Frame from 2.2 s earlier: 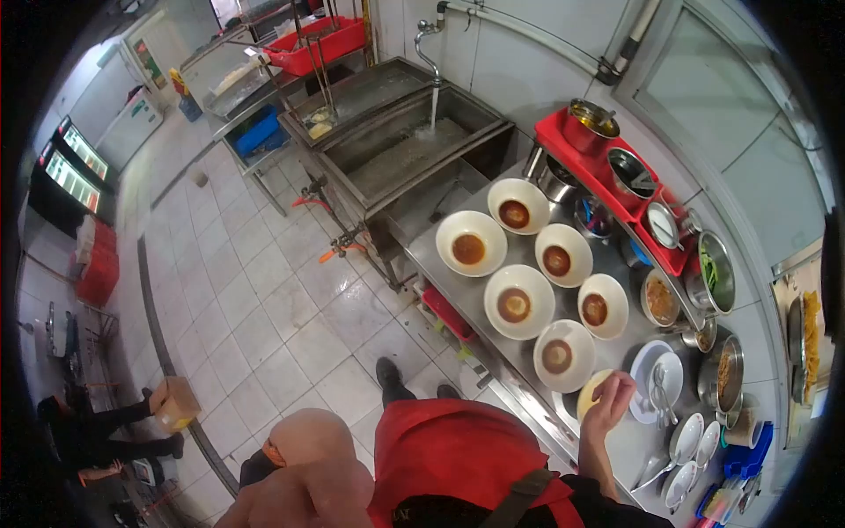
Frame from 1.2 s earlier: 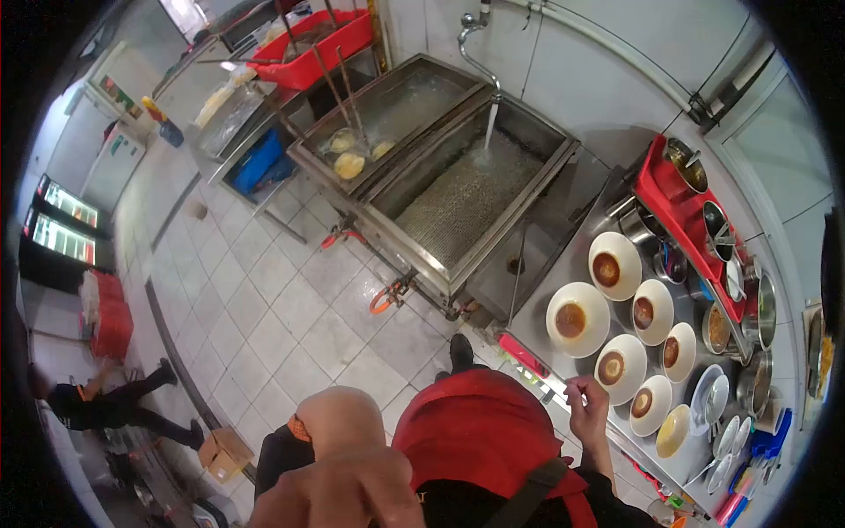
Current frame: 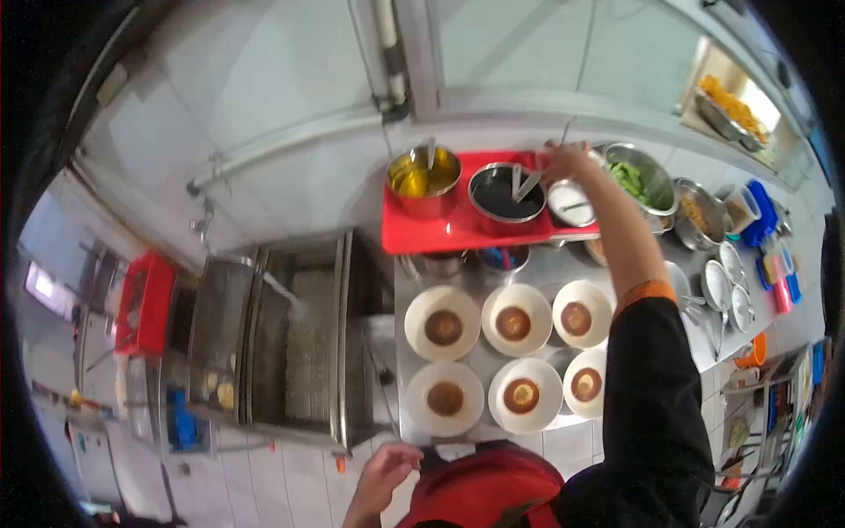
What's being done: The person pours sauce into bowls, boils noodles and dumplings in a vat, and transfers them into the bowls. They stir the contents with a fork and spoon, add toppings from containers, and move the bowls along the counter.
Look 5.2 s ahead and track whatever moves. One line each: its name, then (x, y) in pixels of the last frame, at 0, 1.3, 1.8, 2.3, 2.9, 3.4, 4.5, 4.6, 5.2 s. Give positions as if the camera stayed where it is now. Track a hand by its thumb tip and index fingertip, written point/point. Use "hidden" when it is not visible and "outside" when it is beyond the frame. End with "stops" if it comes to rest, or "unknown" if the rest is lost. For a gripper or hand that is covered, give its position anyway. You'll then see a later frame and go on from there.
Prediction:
small clear sauce container: hidden (419, 455) (423, 389) (405, 353) (458, 351) (438, 389) (566, 215) (570, 164) hidden
small sauce spoon: hidden hidden (444, 372) (452, 321) (523, 319) (456, 384) (574, 209) (574, 164) hidden
left hand: (410, 467)/(414, 454) (415, 462)/(408, 435) (417, 397)/(404, 375) (397, 358)/(381, 342) (449, 357)/(436, 337) (427, 392)/(413, 370) (480, 438)/(494, 416) (483, 463)/(495, 442) (417, 522)/(419, 511)
right hand: (547, 178)/(549, 144) (434, 448)/(437, 438) (456, 357)/(455, 350) (460, 307)/(459, 305) (533, 305)/(528, 305) (468, 358)/(466, 360) (570, 237)/(559, 175) (571, 186)/(563, 134) (537, 181)/(524, 144)

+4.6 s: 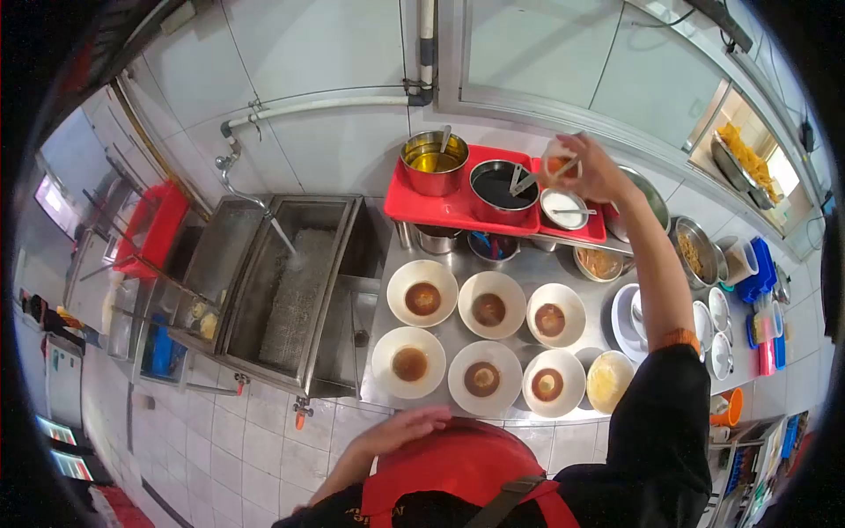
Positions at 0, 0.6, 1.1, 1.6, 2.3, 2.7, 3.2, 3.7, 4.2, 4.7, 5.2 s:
long-handled noodle strainer: (209, 325) (209, 325) (209, 325) (209, 325) (177, 315) (212, 313) (207, 307) stops
left hand: (430, 426)/(446, 410) (357, 481)/(362, 472) (303, 514)/(306, 509) (132, 277)/(141, 287) (122, 358)/(115, 350) (140, 407)/(134, 398) (226, 463)/(227, 462) (221, 450)/(224, 453) (222, 458)/(223, 460) stops
right hand: (558, 185)/(560, 139) (530, 175)/(524, 142) (361, 470)/(361, 459) (264, 425)/(268, 410) (210, 424)/(217, 413) (161, 335)/(163, 335) (155, 337)/(158, 331) (158, 335)/(164, 326) (158, 332)/(160, 332) (154, 341)/(158, 338) (159, 336)/(164, 333)

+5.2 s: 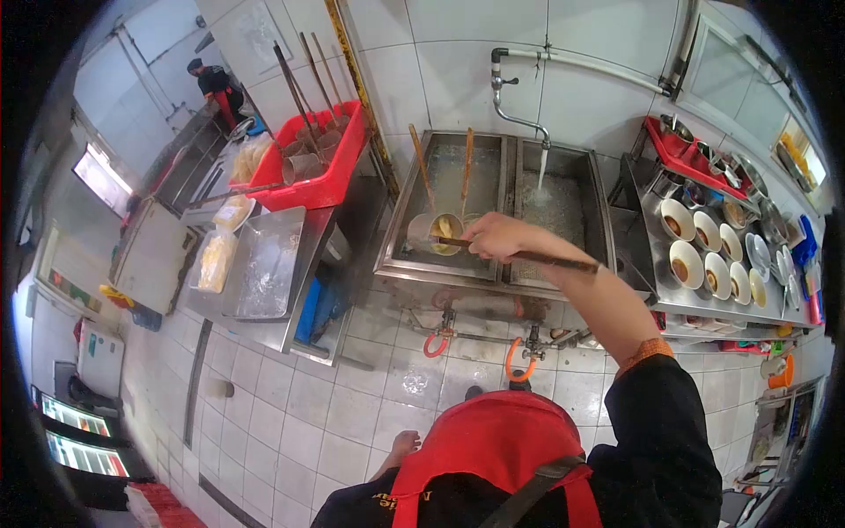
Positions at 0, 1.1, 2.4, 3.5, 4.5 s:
right hand: (477, 241)/(471, 241) (477, 237)/(471, 236) (486, 199)/(480, 195) (485, 223)/(485, 224) (476, 205)/(480, 205)

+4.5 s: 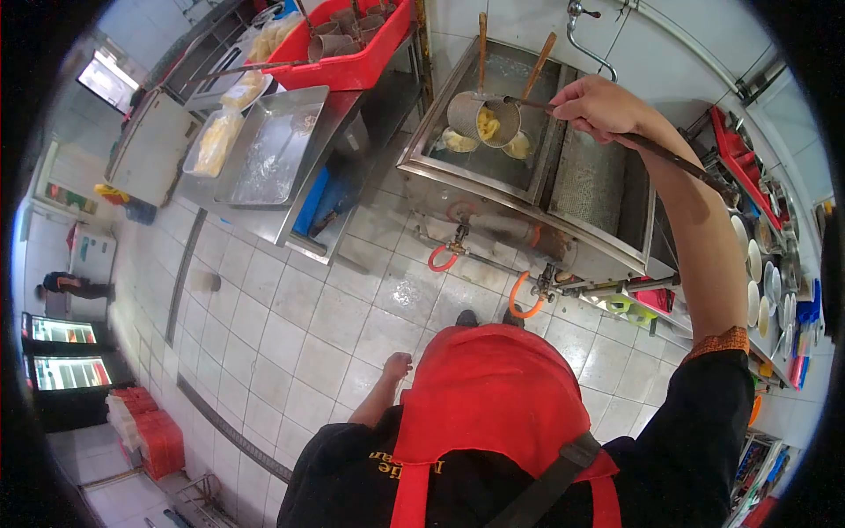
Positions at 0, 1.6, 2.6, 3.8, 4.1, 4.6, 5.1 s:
long-handled noodle strainer: (494, 121) (504, 135) (751, 254) outside hidden hidden hidden
left hand: (410, 359)/(410, 362) (413, 358)/(413, 358) (483, 331)/(481, 328) (388, 152)/(397, 168) (306, 82)/(302, 95) (705, 259)/(703, 244) (715, 278)/(706, 265)
right hand: (559, 111)/(559, 114) (555, 137)/(547, 133) (709, 308)/(723, 302) (694, 289)/(696, 276) (676, 292)/(680, 281) (717, 327)/(715, 323) (737, 206)/(742, 197)

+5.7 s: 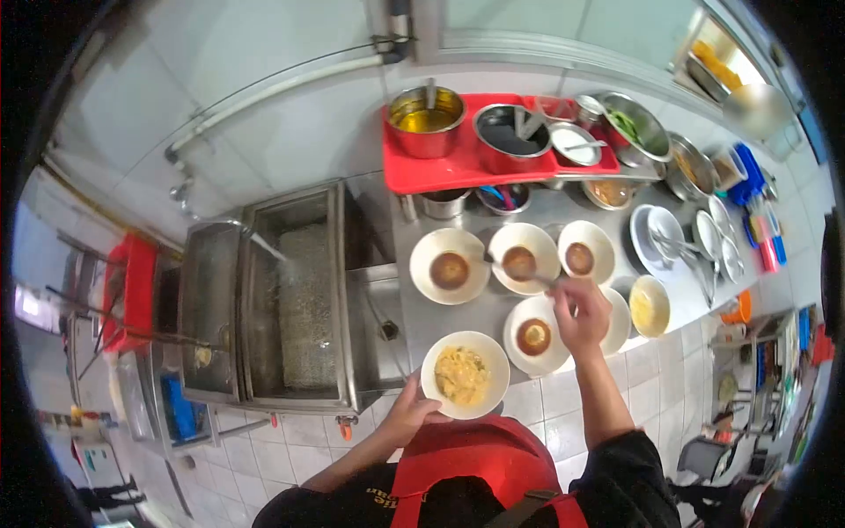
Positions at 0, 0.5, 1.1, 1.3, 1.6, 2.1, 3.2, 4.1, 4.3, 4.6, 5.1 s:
white mixing bowl: (465, 374) (636, 382) (707, 382) (719, 358) (732, 348) (740, 331) (747, 322) stops
metal fork: (520, 272) (672, 379) (735, 380) (725, 384) (757, 347) (763, 331) (773, 320) (762, 330) (775, 327) (767, 323) (774, 316)
left hand: (441, 403)/(431, 365) (613, 389)/(616, 364) (699, 381)/(698, 366) (712, 359)/(710, 345) (726, 340)/(724, 332) (735, 323)/(732, 318) (745, 317)/(741, 314) (744, 313)/(740, 309) (745, 313)/(741, 308) stops
right hand: (562, 291)/(562, 288) (687, 397)/(683, 383) (739, 404)/(740, 392) (727, 397)/(728, 387) (760, 367)/(760, 357) (770, 347)/(770, 339) (778, 331)/(778, 325) (766, 340)/(766, 333) (779, 339)/(779, 330) (768, 336)/(769, 328) (775, 331)/(776, 324)

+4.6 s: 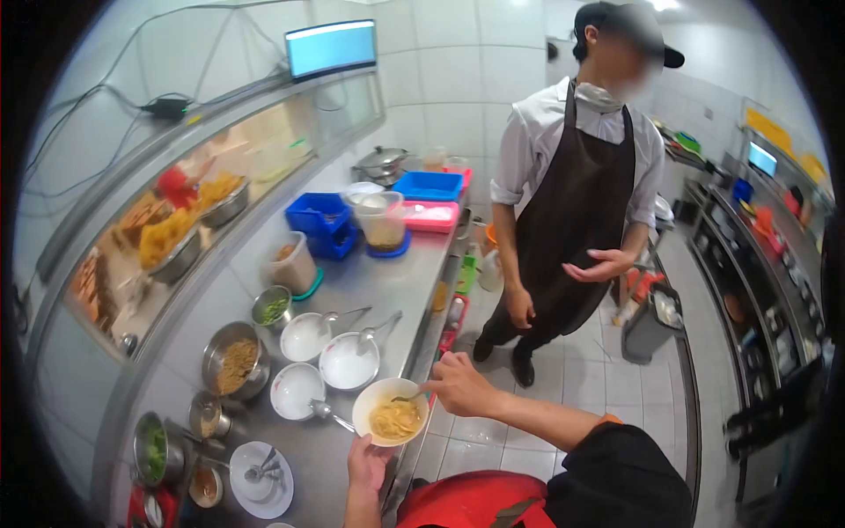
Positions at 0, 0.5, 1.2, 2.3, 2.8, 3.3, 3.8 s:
white mixing bowl: (391, 412) (396, 412) (393, 401) (369, 403) (346, 387) (319, 365) (329, 352)
metal fork: (409, 397) (404, 382) (410, 394) (383, 384) (346, 380) (333, 351) (348, 337)
left hand: (369, 437)/(372, 422) (372, 437)/(369, 418) (370, 425)/(369, 409) (345, 423)/(346, 411) (325, 406)/(327, 396) (300, 372)/(303, 362) (323, 341)/(318, 328)
right hand: (441, 393)/(426, 389) (439, 377)/(425, 374) (442, 387)/(427, 385) (409, 371)/(396, 374) (375, 359)/(361, 362) (362, 339)/(354, 341) (371, 332)/(362, 331)

